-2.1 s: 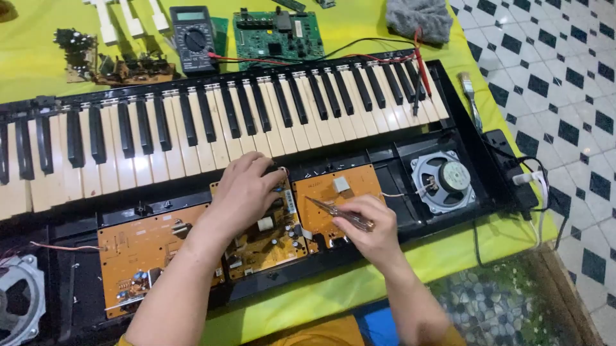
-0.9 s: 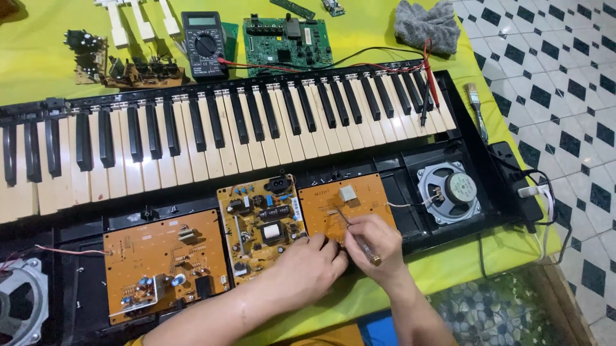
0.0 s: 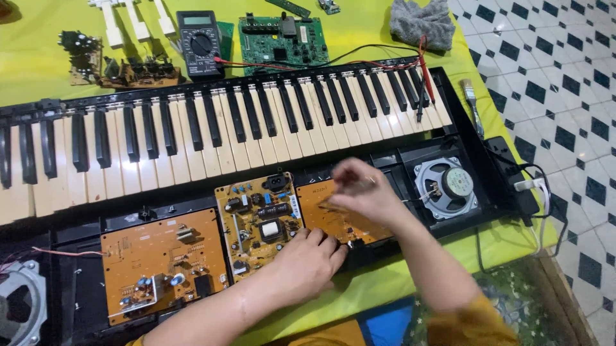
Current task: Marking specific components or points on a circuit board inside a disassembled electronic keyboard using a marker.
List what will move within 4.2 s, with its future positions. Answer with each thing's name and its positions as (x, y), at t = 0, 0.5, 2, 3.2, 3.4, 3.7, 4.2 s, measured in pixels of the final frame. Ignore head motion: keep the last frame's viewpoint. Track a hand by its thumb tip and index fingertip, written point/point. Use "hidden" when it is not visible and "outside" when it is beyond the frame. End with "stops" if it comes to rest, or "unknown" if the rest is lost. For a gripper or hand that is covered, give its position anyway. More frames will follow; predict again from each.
translucent brown pen-like tool: (354, 187) (335, 172) (356, 207) (355, 213) stops
right hand: (330, 199)/(334, 182) (318, 185)/(326, 171) (331, 209)/(342, 204) (333, 207)/(338, 205) (337, 206)/(343, 208) (338, 206)/(344, 210) (333, 205)/(340, 207)

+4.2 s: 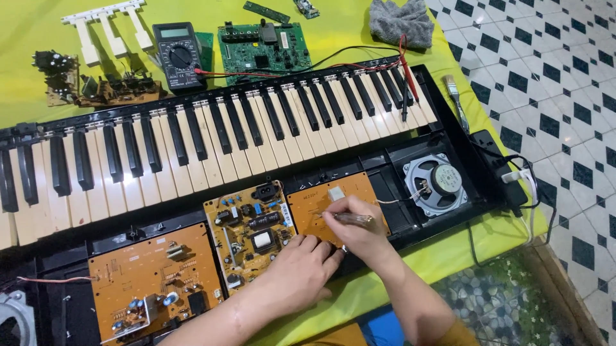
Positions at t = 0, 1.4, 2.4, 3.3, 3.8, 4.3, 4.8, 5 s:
translucent brown pen-like tool: (346, 218) (356, 219) (359, 217) (350, 222) (371, 231) (365, 242) stops
right hand: (325, 211)/(331, 213) (341, 208)/(343, 215) (344, 209)/(347, 213) (329, 216)/(333, 219) (348, 227)/(350, 222) (347, 233)/(348, 230) (344, 231)/(347, 227) (347, 230)/(349, 225)

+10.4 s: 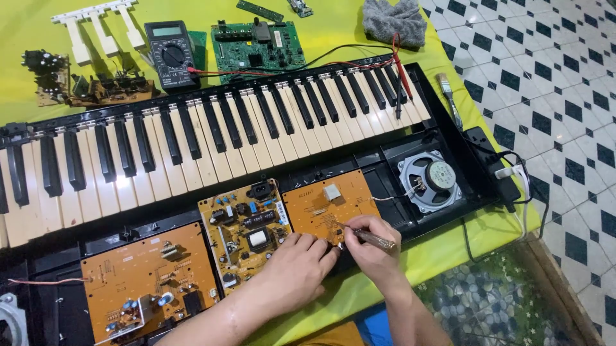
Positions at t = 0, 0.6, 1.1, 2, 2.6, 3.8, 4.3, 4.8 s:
translucent brown pen-like tool: (369, 237) (369, 237) (365, 239) (353, 246) (355, 246) (367, 237) (367, 237) (370, 240)
left hand: (323, 290)/(333, 250) (324, 289)/(336, 248) (323, 290)/(334, 248) (325, 277)/(337, 247) (325, 270)/(336, 246) (339, 309)/(346, 256) (340, 322)/(348, 258) (334, 329)/(347, 259)
right hand: (349, 226)/(349, 225) (351, 228)/(352, 226) (343, 231)/(346, 228) (332, 240)/(335, 236) (332, 239)/(336, 235) (345, 230)/(347, 229) (345, 230)/(349, 229) (351, 228)/(350, 231)

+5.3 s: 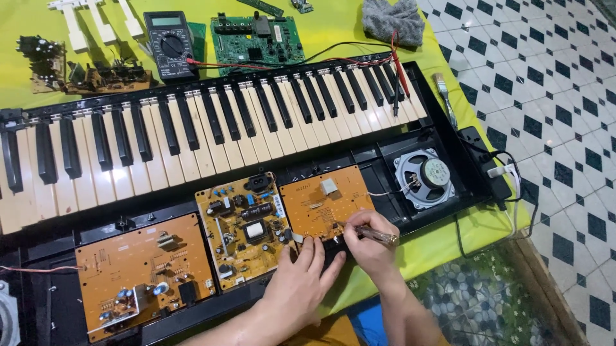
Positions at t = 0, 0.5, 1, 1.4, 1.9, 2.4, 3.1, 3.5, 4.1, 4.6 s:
left hand: (333, 315)/(343, 252) (323, 329)/(343, 252) (332, 323)/(343, 252) (317, 339)/(353, 272) (322, 331)/(348, 272) (324, 333)/(339, 276) (321, 333)/(338, 274) (322, 334)/(337, 276) (322, 334)/(337, 278) (327, 330)/(336, 277)
right hand: (351, 220)/(351, 225) (341, 224)/(341, 225) (347, 225)/(346, 223) (338, 223)/(344, 221) (340, 224)/(344, 225) (342, 225)/(346, 228) (342, 224)/(347, 226) (344, 223)/(348, 227) stops

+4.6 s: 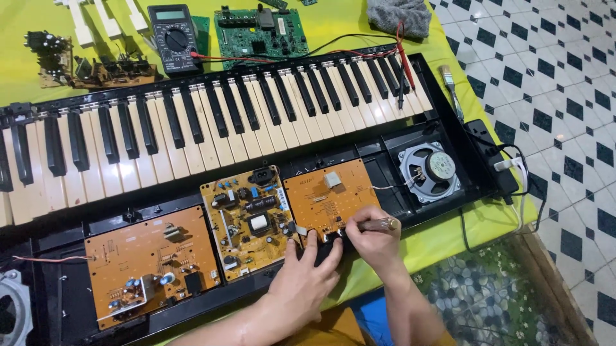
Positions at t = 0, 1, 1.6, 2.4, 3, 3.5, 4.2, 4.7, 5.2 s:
translucent brown pen-like tool: (371, 225) (370, 224) (374, 222) (365, 215) (369, 210) (361, 230) (359, 225) stops
right hand: (351, 217)/(353, 223) (348, 216)/(352, 219) (353, 211)/(356, 215) (344, 210)/(350, 214) (347, 204)/(355, 208) (333, 228)/(337, 224) (338, 230)/(342, 217) (339, 225)/(341, 219) (338, 224)/(339, 220)

